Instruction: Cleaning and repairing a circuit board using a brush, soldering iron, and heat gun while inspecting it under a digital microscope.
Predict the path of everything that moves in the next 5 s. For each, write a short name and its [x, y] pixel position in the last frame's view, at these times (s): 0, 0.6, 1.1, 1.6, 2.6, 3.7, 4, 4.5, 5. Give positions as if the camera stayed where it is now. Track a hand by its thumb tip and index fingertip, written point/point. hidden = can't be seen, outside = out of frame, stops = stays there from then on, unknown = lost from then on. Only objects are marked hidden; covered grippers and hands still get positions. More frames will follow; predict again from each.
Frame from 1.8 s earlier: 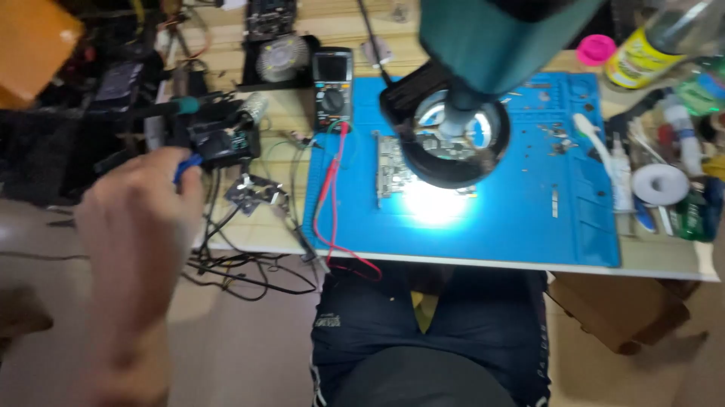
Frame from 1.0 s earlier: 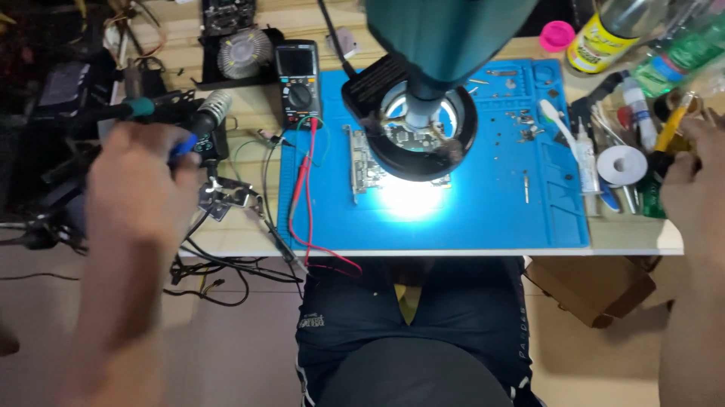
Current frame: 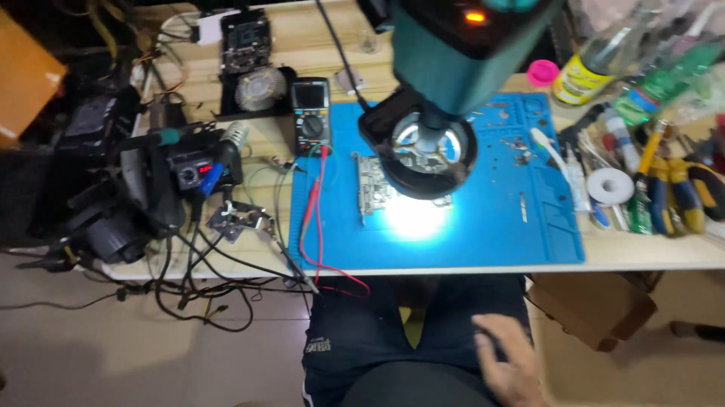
white flux syringe: [577, 184] [577, 184] [577, 184] [575, 194] [441, 264] [434, 254] stops
right hand: [485, 336]/[479, 321] [477, 359]/[462, 351] [527, 306]/[522, 297] [570, 217]/[581, 201] [453, 293]/[456, 283] [441, 284]/[436, 255] stops

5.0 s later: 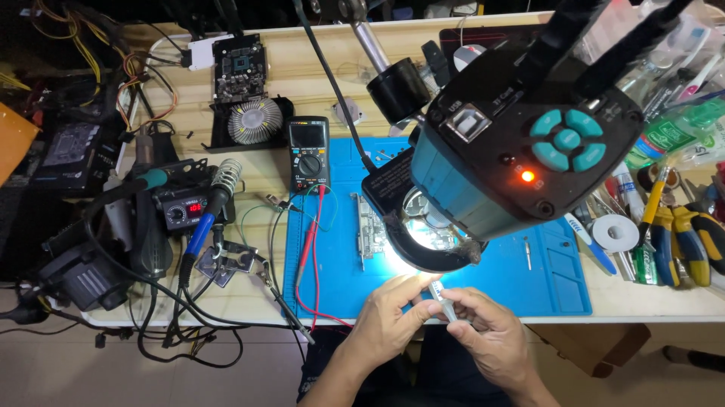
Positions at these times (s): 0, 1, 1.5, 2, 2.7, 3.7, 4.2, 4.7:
white flux syringe: [442, 300] [442, 299] [443, 300] [442, 301] [438, 297] [542, 256] [723, 219] [662, 205]
left hand: [439, 304]/[444, 275] [437, 305]/[443, 274] [439, 306]/[444, 275] [440, 307]/[444, 275] [436, 308]/[440, 276] [438, 317]/[441, 313] stops
right hand: [450, 326]/[441, 294] [452, 327]/[443, 295] [452, 327]/[443, 295] [452, 329]/[443, 297] [444, 329]/[444, 293] [546, 293]/[558, 281] [704, 249]/outside [653, 248]/[677, 234]

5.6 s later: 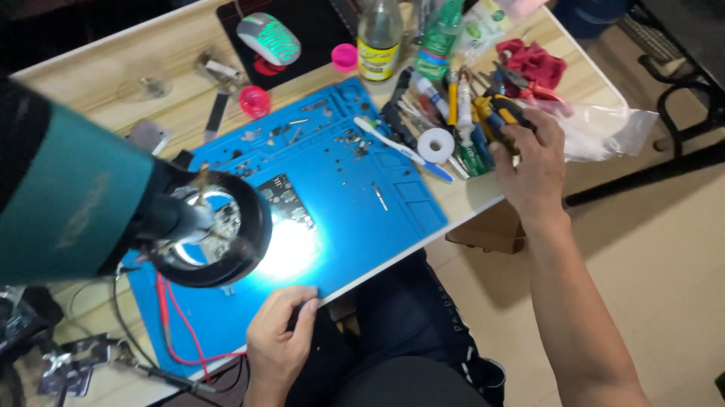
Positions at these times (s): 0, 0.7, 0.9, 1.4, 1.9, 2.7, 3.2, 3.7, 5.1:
black tweezers: hidden [465, 170] [477, 176] [465, 167] [475, 175] [492, 242] [404, 296] [317, 238] [182, 166]
left hand: [313, 300]/[316, 296] [314, 300]/[315, 294] [316, 300]/[316, 291] [315, 298]/[316, 290] [314, 299]/[316, 293] [345, 305]/[344, 291] [334, 306]/[337, 302] [257, 308]/[267, 312] [227, 317]/[237, 322]
right hand: [497, 143]/[506, 129] [451, 165]/[459, 156] [467, 166]/[467, 161] [456, 164]/[463, 155] [473, 175]/[477, 173] [527, 261]/[532, 269] [430, 297]/[432, 292] [306, 238]/[302, 249] [169, 193]/[169, 180]

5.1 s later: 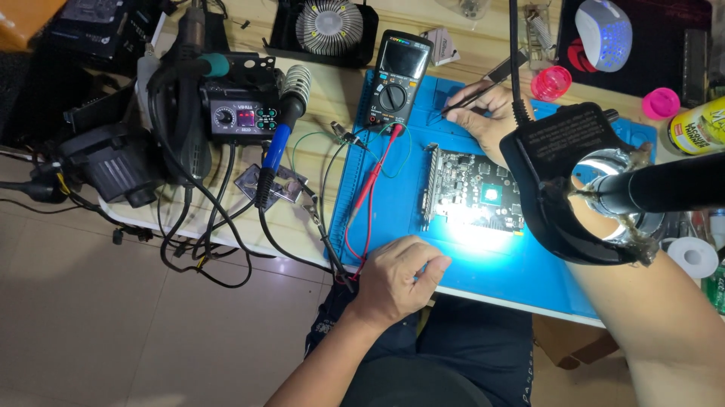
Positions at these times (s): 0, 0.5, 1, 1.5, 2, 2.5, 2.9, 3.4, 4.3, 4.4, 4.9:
black tweezers: [471, 97] [470, 97] [497, 103] hidden hidden hidden hidden hidden hidden hidden hidden
left hand: [447, 257]/[439, 264] [448, 256]/[439, 265] [445, 257]/[439, 262] [444, 250]/[441, 255] [436, 239]/[427, 219] [435, 233]/[423, 197] [440, 232]/[423, 191] [436, 233]/[424, 195] stops
right hand: [439, 110]/[447, 99] [440, 107]/[447, 97] [473, 111]/[475, 105] [505, 170]/[510, 175] [519, 210]/[524, 219] [516, 211]/[521, 218] [514, 214]/[514, 219] [518, 214]/[517, 219] [513, 216]/[515, 220] stops

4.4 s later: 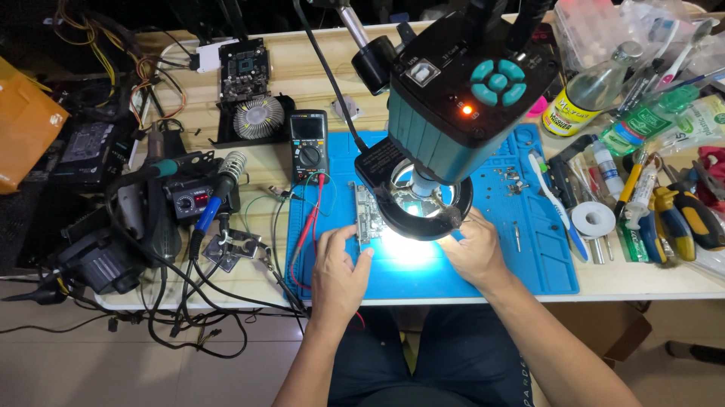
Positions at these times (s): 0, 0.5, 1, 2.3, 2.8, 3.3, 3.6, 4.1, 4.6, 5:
right hand: [433, 224]/[435, 227] [435, 227]/[437, 229] [433, 225]/[435, 229] [425, 222]/[435, 198] [433, 219]/[437, 202] [441, 232]/[440, 219] [441, 231]/[438, 221] [438, 234]/[438, 231] stops

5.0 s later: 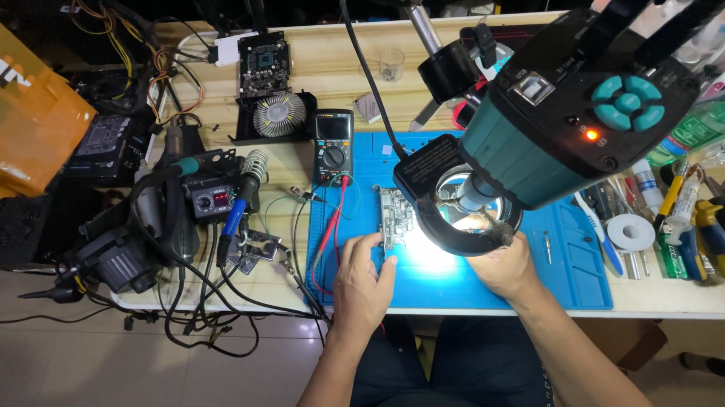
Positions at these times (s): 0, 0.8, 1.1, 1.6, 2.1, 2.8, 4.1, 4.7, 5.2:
right hand: [463, 239]/[466, 237] [461, 235]/[470, 242] [461, 234]/[472, 245] [460, 231]/[475, 249] stops

